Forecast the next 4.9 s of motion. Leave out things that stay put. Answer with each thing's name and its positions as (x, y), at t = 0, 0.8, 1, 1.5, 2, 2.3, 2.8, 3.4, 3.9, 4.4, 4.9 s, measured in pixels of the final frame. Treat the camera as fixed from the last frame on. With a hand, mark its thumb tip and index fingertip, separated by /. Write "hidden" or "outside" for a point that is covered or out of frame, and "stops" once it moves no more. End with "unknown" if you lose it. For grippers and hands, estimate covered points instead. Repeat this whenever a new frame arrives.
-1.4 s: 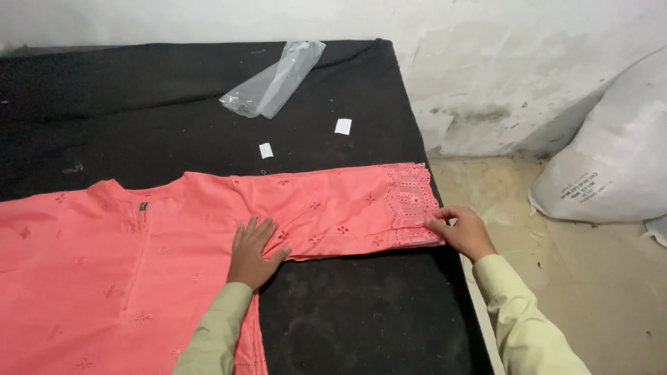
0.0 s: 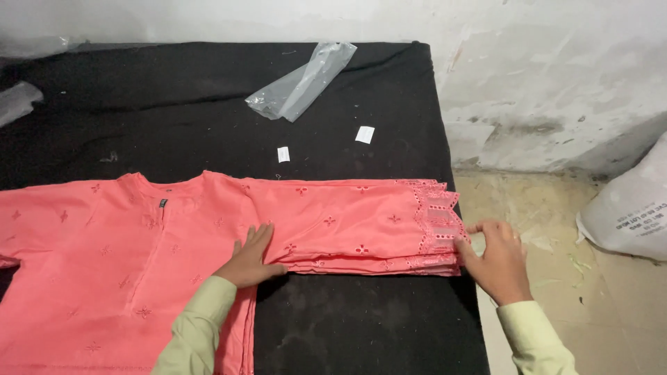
coral pink embroidered tunic: (133, 300) (141, 288) stops
left hand: (287, 263)/(273, 224) (277, 204)/(253, 190) (334, 208)/(316, 189) (292, 202)/(279, 178) (297, 207)/(277, 184) (306, 223)/(277, 202) (224, 304)/(219, 276) (171, 322)/(171, 290) (111, 306)/(120, 275) (80, 233)/(67, 216) outside
right hand: (456, 239)/(464, 236) (422, 203)/(447, 188) (375, 197)/(383, 179) (337, 205)/(352, 178) (409, 207)/(429, 188) (394, 209)/(416, 187) (387, 233)/(403, 208) (204, 287)/(219, 251) (153, 277)/(176, 247) (98, 266)/(122, 236) (107, 248)/(133, 228)

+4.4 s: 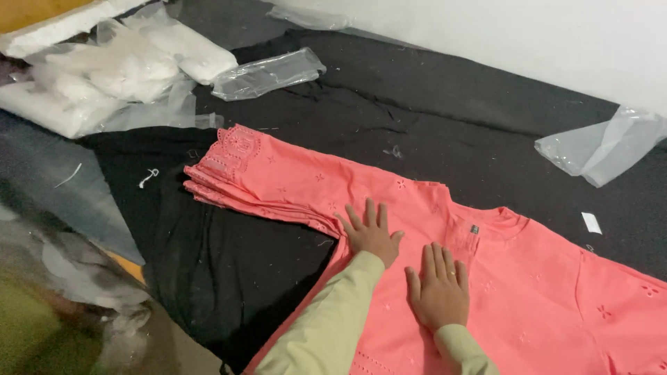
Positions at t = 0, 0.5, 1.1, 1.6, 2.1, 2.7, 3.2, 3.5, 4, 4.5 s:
coral pink embroidered tunic: (459, 317) (459, 317) (459, 317) (459, 317) (459, 317) (459, 317) (446, 321) (451, 319) (458, 322) (460, 329)
left hand: (402, 232)/(379, 204) (257, 179)/(243, 159) (265, 158)/(255, 138) (274, 165)/(270, 135) (271, 198)/(264, 177) (352, 300)/(353, 271) (353, 239)/(332, 237) (346, 233)/(334, 241) (310, 320)/(290, 326) (308, 314)/(296, 329)
right hand: (409, 271)/(428, 248) (403, 251)/(422, 238) (371, 195)/(397, 187) (372, 195)/(397, 188) (383, 237)/(390, 221) outside/(558, 370) (577, 338)/(593, 364) (579, 324)/(596, 352) outside outside

